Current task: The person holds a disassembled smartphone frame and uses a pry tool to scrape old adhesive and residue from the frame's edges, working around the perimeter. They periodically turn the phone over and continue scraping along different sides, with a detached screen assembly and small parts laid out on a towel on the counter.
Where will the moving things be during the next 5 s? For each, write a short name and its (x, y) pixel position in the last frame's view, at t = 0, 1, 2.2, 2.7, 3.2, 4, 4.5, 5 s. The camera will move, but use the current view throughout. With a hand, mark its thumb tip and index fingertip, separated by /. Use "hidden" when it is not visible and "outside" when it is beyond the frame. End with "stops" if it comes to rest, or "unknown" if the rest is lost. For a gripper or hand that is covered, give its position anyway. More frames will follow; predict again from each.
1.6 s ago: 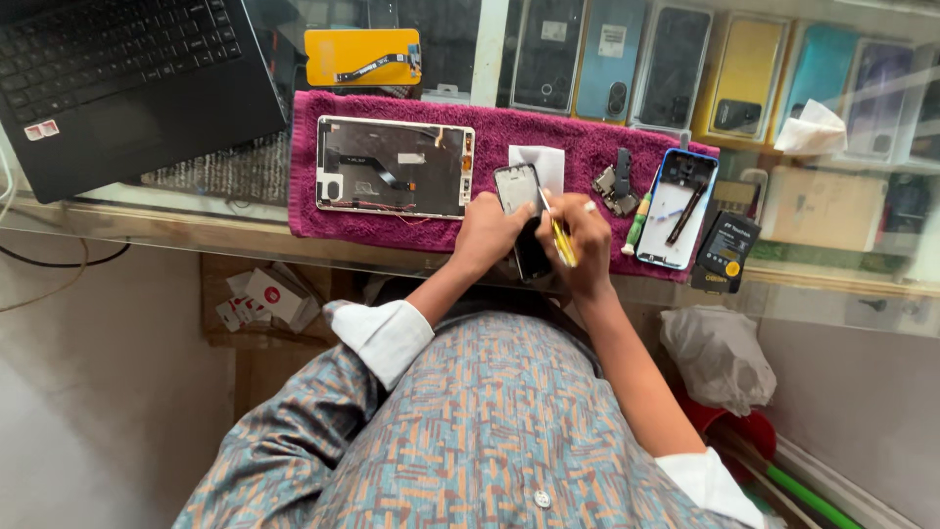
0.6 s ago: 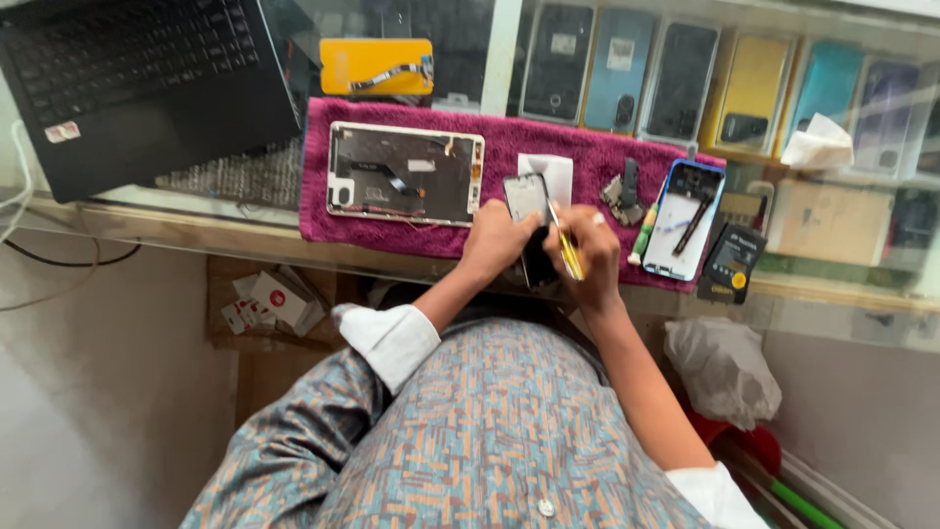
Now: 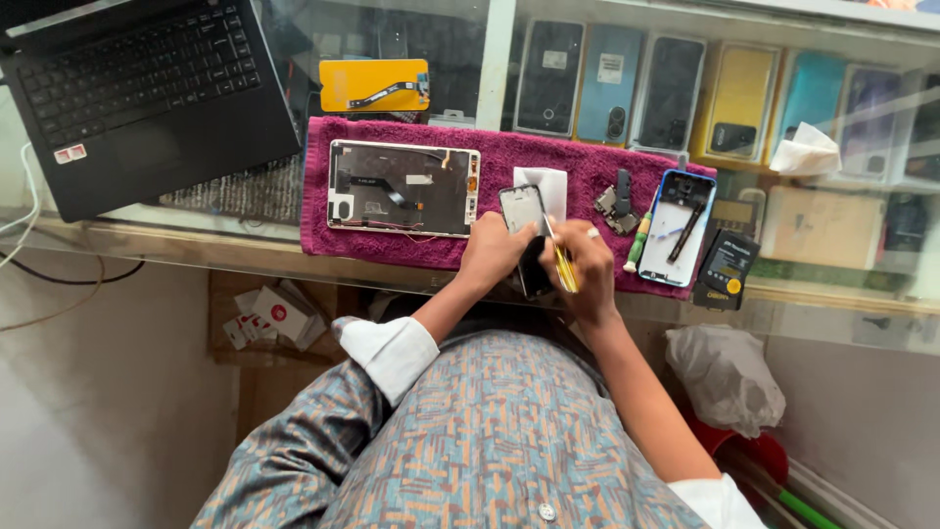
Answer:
yellow-handled screwdriver: (560, 257) (556, 235) (559, 246) (554, 235) (556, 243) (555, 229) (557, 244) (560, 257)
right hand: (546, 234)/(552, 227) (544, 215)/(550, 215) (543, 221)/(552, 221) (540, 214)/(545, 209) (536, 217)/(546, 213) (538, 213)/(548, 211) (540, 218)/(545, 204) (546, 237)/(551, 224)

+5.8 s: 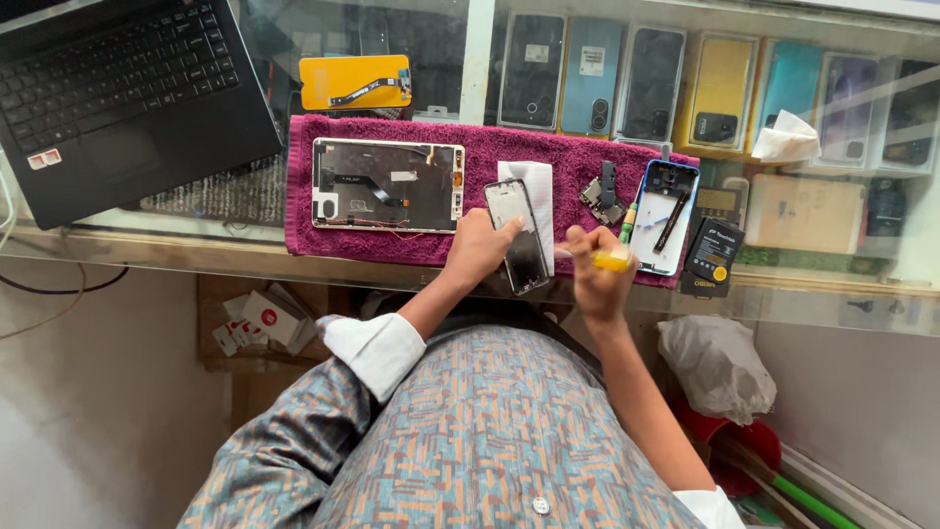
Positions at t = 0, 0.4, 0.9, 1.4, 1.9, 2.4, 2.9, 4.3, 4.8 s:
black and silver smartphone frame: (517, 237) (515, 240) (518, 261) (512, 264) (519, 269) (522, 278) (523, 279) (525, 284) (518, 277)
yellow-handled screwdriver: (599, 259) (567, 214) stops
left hand: (525, 217)/(512, 222) (520, 219)/(523, 217) (520, 237)/(529, 235) (520, 243)/(517, 243) (524, 245)/(533, 241) (529, 257)/(522, 262) (529, 255)/(536, 253) (532, 261)/(524, 268) (526, 251)/(525, 252)
right hand: (570, 226)/(571, 245) (567, 218)/(585, 214) (546, 259)/(546, 243) (532, 250)/(551, 260) (587, 237)/(587, 218) (548, 243)/(553, 250) (581, 224)/(574, 213) (543, 221)/(558, 229) (583, 250)/(601, 265)

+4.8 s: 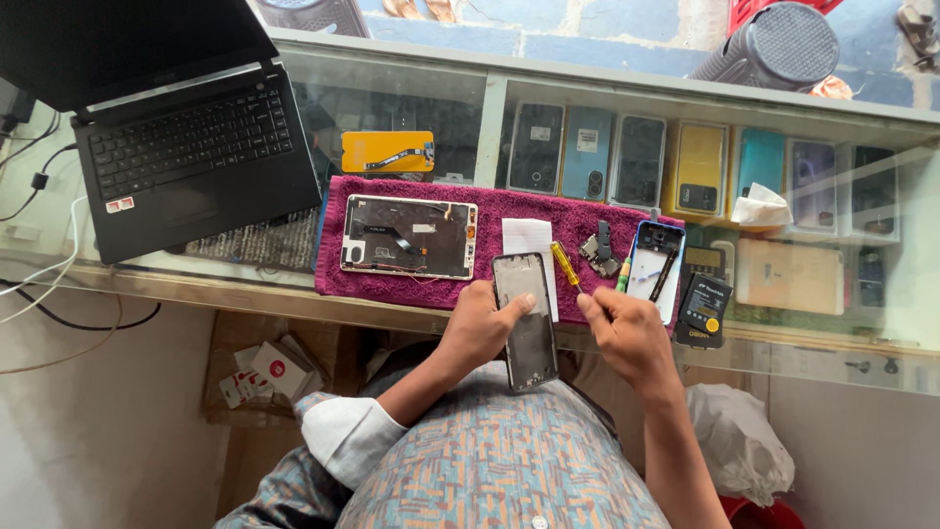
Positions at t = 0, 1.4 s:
right hand: (584, 301)/(601, 316) (550, 260)/(555, 262)

